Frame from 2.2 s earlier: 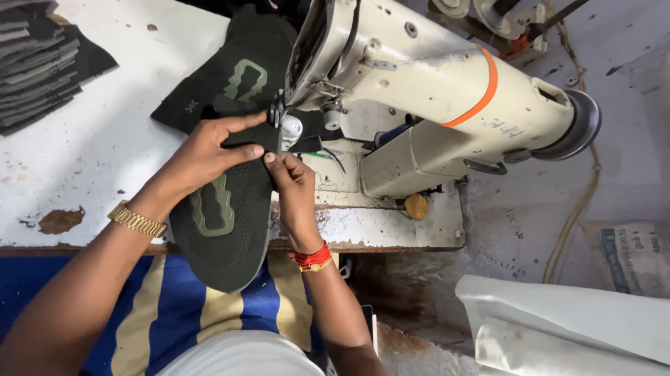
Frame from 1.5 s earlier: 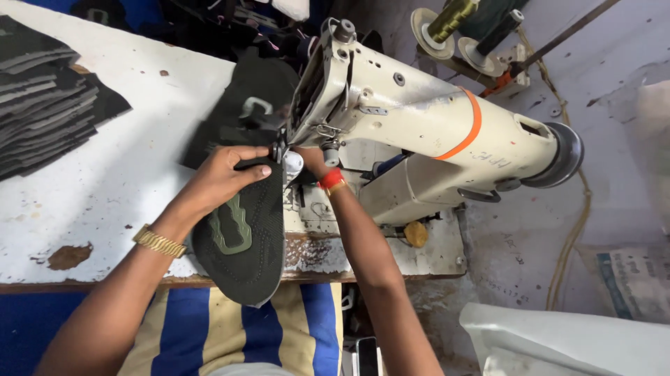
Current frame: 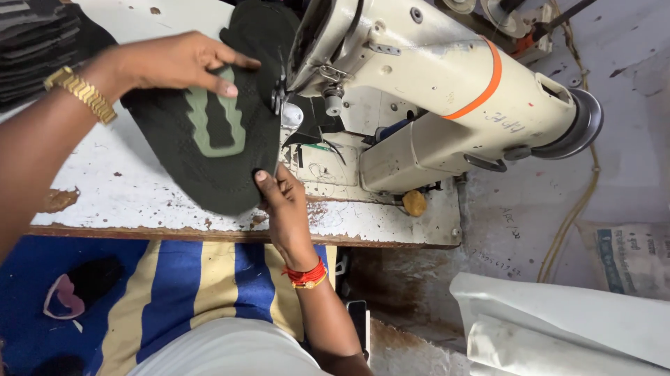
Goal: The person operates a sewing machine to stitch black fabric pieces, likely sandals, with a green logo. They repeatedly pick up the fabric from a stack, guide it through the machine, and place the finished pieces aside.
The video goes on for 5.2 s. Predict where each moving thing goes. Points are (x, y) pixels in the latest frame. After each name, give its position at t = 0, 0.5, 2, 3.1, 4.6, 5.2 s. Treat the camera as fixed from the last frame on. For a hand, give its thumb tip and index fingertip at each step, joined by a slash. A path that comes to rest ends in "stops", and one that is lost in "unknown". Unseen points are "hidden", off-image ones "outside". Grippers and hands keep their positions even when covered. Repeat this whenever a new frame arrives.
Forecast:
black shoe upper with green logo: (213, 123) (210, 80) (190, 140) (219, 47) (227, 65) (227, 65)
left hand: (234, 99)/(252, 67) (227, 56)/(245, 27) (221, 163)/(192, 112) (257, 83)/(220, 17) outside outside
right hand: (259, 173)/(251, 164) (258, 147)/(245, 142) (258, 170)/(256, 185) (462, 181)/(491, 158) (271, 209)/(278, 185) (216, 222)/(215, 196)

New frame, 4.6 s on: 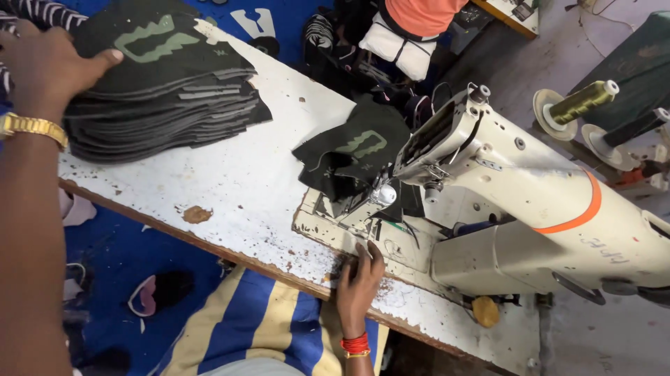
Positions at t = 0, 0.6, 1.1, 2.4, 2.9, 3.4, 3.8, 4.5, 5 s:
black shoe upper with green logo: (354, 151) (354, 151) (354, 151) (354, 151) (354, 151) (361, 121) (398, 141) stops
black shoe upper with green logo: (155, 44) (172, 41) (263, 242) (315, 244) (319, 227) (325, 216) (325, 224) (321, 204) (330, 174)
left hand: (110, 58)/(58, 42) (176, 88)/(141, 43) (244, 279)/(220, 245) (351, 214)/(366, 181) (358, 191)/(366, 172) (359, 184)/(366, 170) (344, 202)/(360, 164) (343, 187)/(365, 162) (351, 155)/(368, 132)
right hand: (348, 263)/(360, 244) (303, 261)/(308, 239) (305, 230)/(296, 230) (360, 218)/(356, 231) (382, 206)/(370, 205) (382, 169)/(388, 157) (393, 206)/(397, 200) (342, 256)/(336, 251) (355, 222)/(348, 223)

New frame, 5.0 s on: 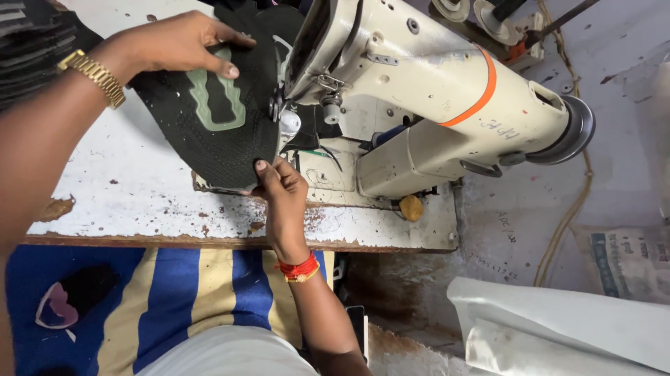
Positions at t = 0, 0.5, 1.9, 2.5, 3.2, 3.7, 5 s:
black shoe upper with green logo: (215, 107) (198, 67) (209, 120) (214, 66) (230, 31) (221, 42) (230, 55)
black shoe upper with green logo: outside outside outside outside outside outside (92, 204)
left hand: (236, 75)/(252, 40) (202, 34)/(189, 31) (241, 162)/(209, 95) (248, 108)/(216, 41) (258, 66)/(230, 0) (221, 77)/(201, 35) (128, 247)/(99, 211)
right hand: (262, 161)/(254, 164) (257, 131)/(249, 138) (263, 174)/(255, 176) (381, 167)/(397, 147) (444, 181)/(474, 163) (270, 202)/(278, 173) (206, 169)/(182, 166)

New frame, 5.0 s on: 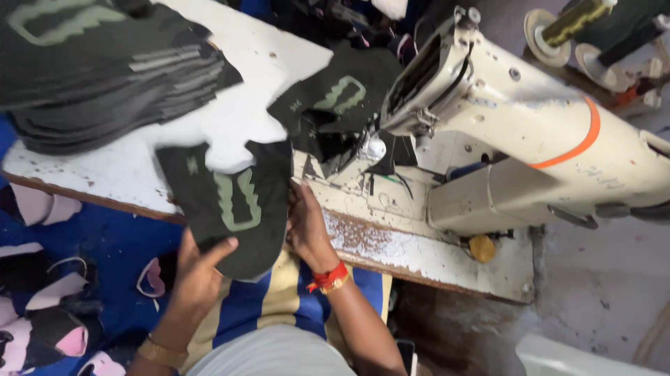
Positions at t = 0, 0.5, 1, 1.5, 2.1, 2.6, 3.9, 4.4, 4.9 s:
black shoe upper with green logo: (335, 99) (335, 99) (335, 99) (335, 99) (335, 99) (339, 90) (373, 82) stops
black shoe upper with green logo: (236, 201) (278, 214) (302, 219) (306, 209) (309, 198) (309, 200) (308, 148) (310, 105) (279, 120)
left hand: (230, 240)/(214, 208) (269, 210)/(227, 160) (331, 180)/(337, 141) (333, 168)/(340, 131) (340, 153)/(345, 131) (340, 150)/(348, 129) (328, 125)/(337, 106) (327, 81)/(338, 53) (278, 100)/(277, 58)
right hand: (296, 185)/(276, 180) (303, 200)/(296, 195) (345, 191)/(333, 191) (346, 177)/(341, 184) (383, 147)/(383, 144) (394, 125)/(393, 116) (342, 194)/(341, 176) (342, 166)/(333, 169) (346, 155)/(341, 161)

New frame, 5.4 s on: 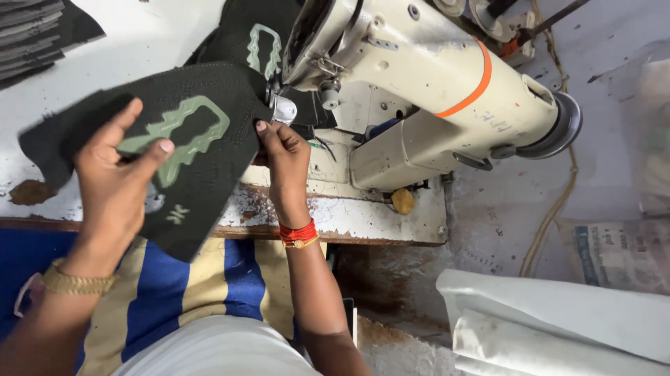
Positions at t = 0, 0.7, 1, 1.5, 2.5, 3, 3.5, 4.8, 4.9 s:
black shoe upper with green logo: (173, 141) (208, 109) (205, 81) (216, 34) (244, 45) (241, 55) stops
black shoe upper with green logo: hidden hidden hidden hidden outside outside hidden (213, 207) (206, 208)
left hand: (171, 149)/(144, 104) (247, 162)/(219, 89) (251, 131)/(222, 59) (254, 71)/(223, 2) (234, 66)/(216, 22) outside unknown
right hand: (264, 125)/(256, 135) (268, 167)/(260, 175) (272, 151)/(262, 152) (450, 177)/(481, 154) (255, 201)/(259, 171) (259, 202)/(265, 175) (230, 213)/(229, 185) (264, 165)/(256, 178) (259, 163)/(250, 166)

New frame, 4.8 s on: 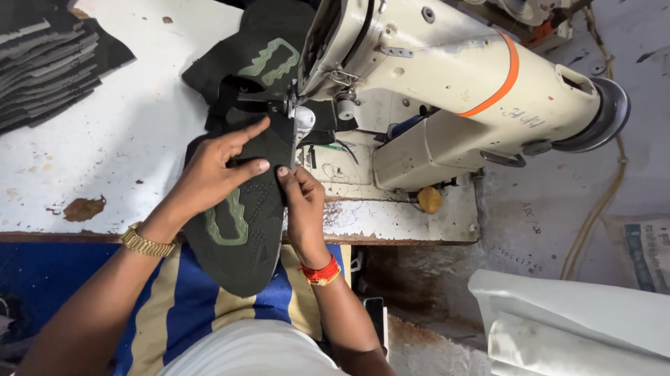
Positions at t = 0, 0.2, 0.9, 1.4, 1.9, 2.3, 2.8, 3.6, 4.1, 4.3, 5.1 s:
black shoe upper with green logo: (260, 65) (260, 65) (260, 65) (253, 58) (287, 52) stops
black shoe upper with green logo: (237, 214) (230, 215) (235, 191) (244, 188) (244, 184) (248, 184) (249, 179) (233, 109) (214, 69) (198, 73) (206, 153)
left hand: (264, 166)/(266, 121) (264, 165)/(266, 121) (269, 137)/(277, 104) (272, 130)/(278, 105) (273, 130)/(280, 101) (274, 133)/(275, 96) (255, 154)/(265, 92) (258, 80)/(268, 37) (226, 35)/(225, 8) (202, 37)/(197, 16) (224, 177)/(189, 128)
right hand: (283, 171)/(276, 185) (278, 170)/(270, 173) (284, 151)/(274, 156) (294, 96)/(296, 73) (334, 100)/(340, 98) (287, 159)/(276, 153) (283, 161)/(274, 142) (275, 164)/(265, 159) (270, 129)/(264, 143) (271, 128)/(264, 138) (276, 149)/(269, 150)

